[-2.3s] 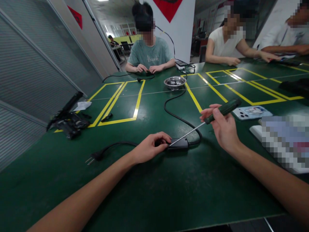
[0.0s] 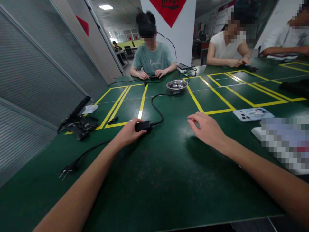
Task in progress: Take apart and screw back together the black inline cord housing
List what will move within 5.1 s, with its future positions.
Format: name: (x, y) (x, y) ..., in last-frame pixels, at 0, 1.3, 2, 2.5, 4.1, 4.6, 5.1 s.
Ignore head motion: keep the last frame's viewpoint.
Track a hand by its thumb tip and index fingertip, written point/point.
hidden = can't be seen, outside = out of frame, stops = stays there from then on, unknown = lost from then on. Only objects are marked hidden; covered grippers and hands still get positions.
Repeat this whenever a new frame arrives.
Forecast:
black housing top cover: (142, 125) (188, 122) (210, 117) (198, 116) (197, 124) stops
black housing bottom shell: (144, 130) (146, 129) (146, 130) (146, 130) (173, 153) (178, 156) (178, 156)
black power cord with inline circuit board: (152, 124) (146, 126) (141, 125) (140, 122) (144, 124) (147, 125) (175, 149)
left hand: (146, 131)/(144, 123) (152, 129)/(148, 122) (144, 125)/(139, 124) (143, 123)/(139, 121) (149, 124)/(145, 122) (151, 126)/(146, 122) (178, 156)/(173, 144)
right hand: (190, 122)/(188, 119) (194, 124)/(193, 120) (214, 111)/(206, 111) (198, 119)/(195, 114) (177, 170)/(169, 160) unknown

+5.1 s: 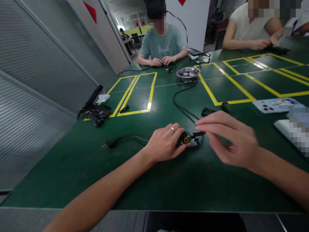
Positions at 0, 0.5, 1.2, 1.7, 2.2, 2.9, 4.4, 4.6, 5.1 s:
black housing top cover: (209, 113) (209, 113) (209, 113) (209, 113) (210, 113) (212, 113) (196, 124) (198, 123) (194, 124)
black housing bottom shell: (191, 144) (191, 144) (186, 141) (184, 140) (184, 138) stops
left hand: (189, 145)/(184, 133) (192, 152)/(189, 136) (185, 144)/(186, 135) (172, 137)/(170, 137) (173, 137)/(176, 137) (173, 137)/(176, 136) (172, 139)/(173, 136) stops
right hand: (208, 139)/(196, 136) (196, 140)/(194, 139) (200, 137)/(195, 138) (199, 138)/(194, 138) (209, 117)/(206, 112) (213, 117)/(215, 105) (198, 135)/(193, 111) (200, 133)/(196, 108) (199, 135)/(193, 112)

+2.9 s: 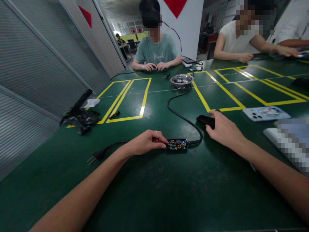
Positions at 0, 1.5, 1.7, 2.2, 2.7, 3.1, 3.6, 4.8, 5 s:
green-handled screwdriver: (228, 130) (228, 130) (228, 130) (228, 130) (228, 130) (228, 130) (233, 130) (240, 106) (239, 107)
black housing top cover: (206, 121) (189, 134) (191, 133) (188, 134) (175, 143) (176, 143) (182, 145) (183, 142) (184, 142)
black housing bottom shell: (177, 149) (176, 149) (176, 149) (175, 149) (173, 150) (174, 150) (183, 152) stops
black power cord with inline circuit board: (177, 144) (176, 144) (177, 144) (177, 143) (166, 144) (166, 143) (190, 143) stops
left hand: (166, 146)/(169, 145) (165, 148)/(166, 144) (165, 148)/(167, 145) (165, 148)/(166, 145) (165, 148)/(166, 145) (167, 140)/(164, 130) (184, 154)/(189, 139) (181, 154)/(188, 146) (181, 153)/(188, 146)
right hand: (207, 125)/(209, 112) (192, 144)/(186, 119) (195, 142)/(190, 116) (194, 144)/(186, 120) (184, 149)/(173, 143) (187, 150)/(179, 136) (217, 122)/(228, 117) (237, 103)/(245, 98) (237, 104)/(242, 101)

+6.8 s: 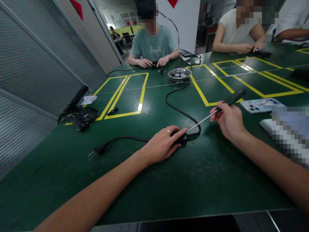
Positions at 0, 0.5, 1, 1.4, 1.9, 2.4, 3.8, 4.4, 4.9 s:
green-handled screwdriver: (218, 110) (225, 108) (226, 108) (224, 105) (224, 104) (228, 109) (255, 96) (246, 100) (210, 113)
small black screw: (211, 123) (211, 123) (211, 123) (211, 123) (211, 123) (211, 123) (211, 125) (196, 129) (170, 138)
left hand: (180, 145)/(189, 130) (179, 145)/(187, 132) (179, 145)/(184, 133) (179, 145)/(182, 135) (179, 145)/(183, 135) (179, 145)/(184, 135) (175, 147)/(177, 130) (174, 147)/(177, 133) (168, 134)/(172, 135)
right hand: (219, 103)/(220, 103) (227, 101)/(229, 100) (227, 101)/(230, 99) (222, 98)/(226, 99) (233, 94)/(225, 99) (243, 90)/(230, 96) (272, 85)/(266, 85) (272, 88)/(254, 89) (225, 101)/(216, 107)

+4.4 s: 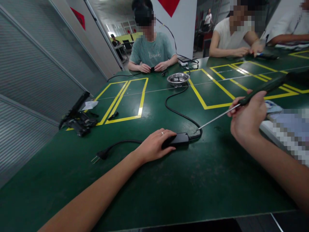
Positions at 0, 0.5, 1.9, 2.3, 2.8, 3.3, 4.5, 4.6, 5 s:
green-handled screwdriver: (243, 102) (209, 115) (211, 115) (211, 114) (206, 122) (210, 120) stops
small black screw: (196, 131) (170, 141) hidden hidden hidden hidden hidden hidden hidden
left hand: (175, 150)/(177, 136) (168, 137)/(172, 138) (169, 140)/(172, 135) stops
right hand: (266, 91)/(249, 92) (222, 104)/(214, 110) (219, 104)/(216, 109) (214, 111)/(219, 106) (207, 119)/(212, 111) (213, 117)/(217, 109) (211, 115)/(212, 111) (210, 115)/(210, 113) (209, 116)/(211, 108)

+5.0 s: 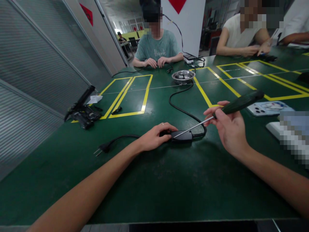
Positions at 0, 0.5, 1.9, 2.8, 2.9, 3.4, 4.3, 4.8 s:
green-handled screwdriver: (217, 115) (228, 109) (232, 145) stops
black housing top cover: (182, 135) (181, 135) (167, 129) (199, 115) (202, 115) (223, 110) (209, 118) (209, 118)
black housing bottom shell: (182, 140) (181, 140) (138, 121) (140, 121) (141, 120) (142, 121) (142, 121) (148, 122)
black power cord with inline circuit board: (193, 135) (192, 136) (138, 118) (139, 118) (140, 117) (141, 117) (134, 109) (137, 111)
left hand: (171, 137)/(178, 132) (174, 138)/(180, 129) (171, 139)/(171, 124) (145, 120)/(140, 114) (144, 120)/(139, 116) (145, 121)/(141, 116) (140, 111)/(134, 110) (143, 112)/(137, 112)
right hand: (216, 113)/(218, 105) (231, 96)/(227, 102) (193, 130)/(191, 115) (205, 112)/(201, 109) (208, 108)/(203, 110) (237, 100)/(225, 102) (169, 127)/(168, 120) (154, 125)/(152, 125)

